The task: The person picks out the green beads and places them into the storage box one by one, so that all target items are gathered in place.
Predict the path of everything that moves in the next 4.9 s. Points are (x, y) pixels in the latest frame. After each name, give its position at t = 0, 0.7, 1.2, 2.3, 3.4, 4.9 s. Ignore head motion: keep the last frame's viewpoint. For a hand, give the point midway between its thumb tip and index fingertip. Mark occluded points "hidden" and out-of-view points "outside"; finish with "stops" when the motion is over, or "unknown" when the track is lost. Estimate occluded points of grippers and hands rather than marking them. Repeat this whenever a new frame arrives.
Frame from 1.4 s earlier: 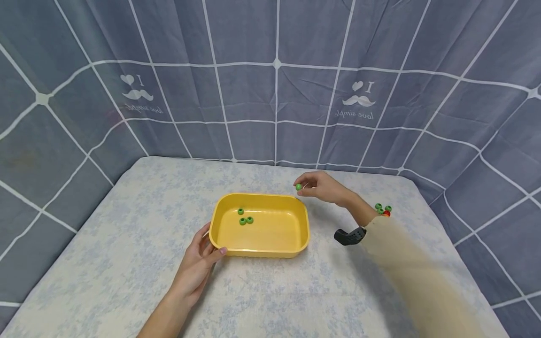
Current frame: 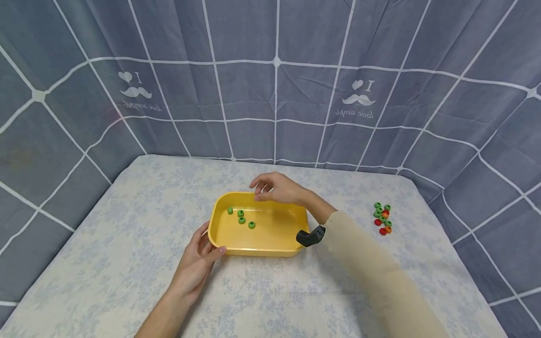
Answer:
green bead: (388, 223) (388, 223) (388, 223) (388, 223) (388, 223) (375, 205)
right hand: (249, 195) (272, 198) (289, 197) (336, 194) (391, 215) (369, 208)

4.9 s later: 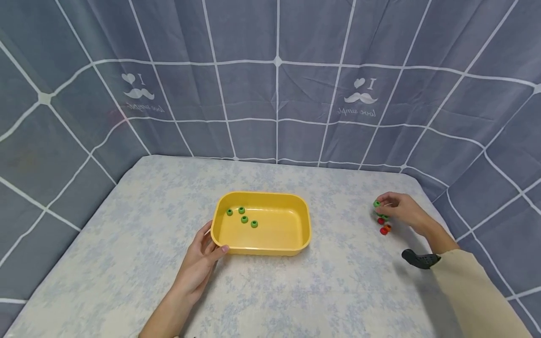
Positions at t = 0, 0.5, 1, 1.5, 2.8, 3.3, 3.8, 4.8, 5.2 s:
green bead: (377, 204) (351, 199) (331, 196) (313, 194) (262, 196) (257, 210) stops
right hand: (372, 207) (349, 202) (328, 200) (309, 198) (259, 199) (257, 198) (268, 194) (313, 184) (335, 181)

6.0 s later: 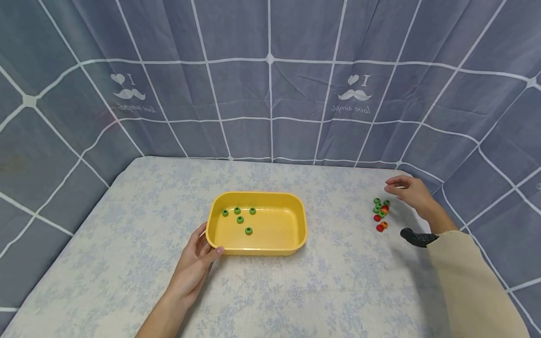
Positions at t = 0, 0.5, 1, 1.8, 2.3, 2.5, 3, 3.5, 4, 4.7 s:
green bead: (386, 203) (386, 203) (387, 202) (367, 187) (345, 185) (338, 184) (317, 187) (295, 188) (274, 194) (258, 211)
right hand: (382, 185) (386, 204) (384, 205) (363, 190) (341, 188) (334, 187) (313, 191) (291, 192) (270, 199) (255, 198)

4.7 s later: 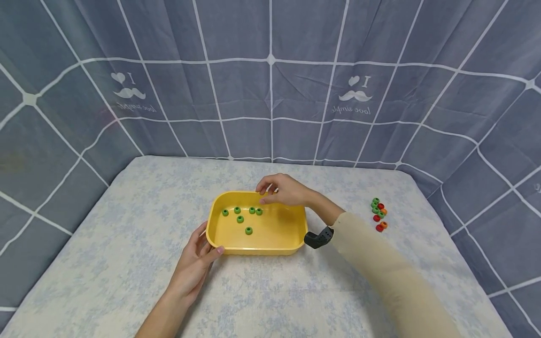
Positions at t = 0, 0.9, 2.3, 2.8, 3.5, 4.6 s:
green bead: (375, 200) (375, 200) (375, 200) (375, 200) (373, 198) (344, 192)
right hand: (255, 198) (284, 195) (370, 186) (376, 199) (371, 198) (341, 192)

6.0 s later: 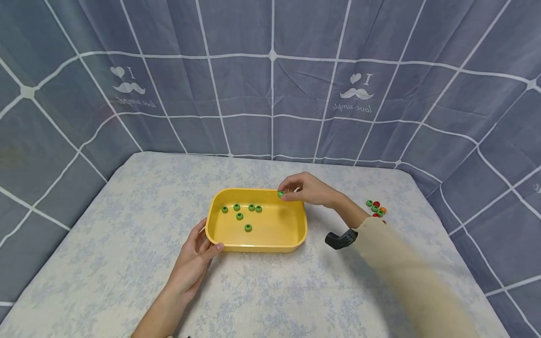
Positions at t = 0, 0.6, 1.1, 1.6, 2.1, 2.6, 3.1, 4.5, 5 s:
green bead: (281, 193) (254, 194) (235, 220) stops
right hand: (277, 196) (251, 195) (251, 193) (265, 196) (281, 195) (299, 190) (319, 187) (364, 204) (364, 203)

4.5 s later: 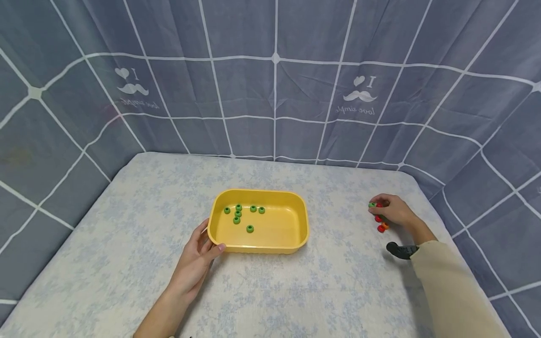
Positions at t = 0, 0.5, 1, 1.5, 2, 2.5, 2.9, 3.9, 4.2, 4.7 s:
green bead: (371, 205) (371, 203) (363, 197) (343, 192) (323, 191) (301, 192) (281, 195) (244, 208) stops
right hand: (366, 206) (366, 206) (358, 198) (339, 194) (319, 194) (295, 195) (277, 197) (249, 200) (256, 200) (272, 197)

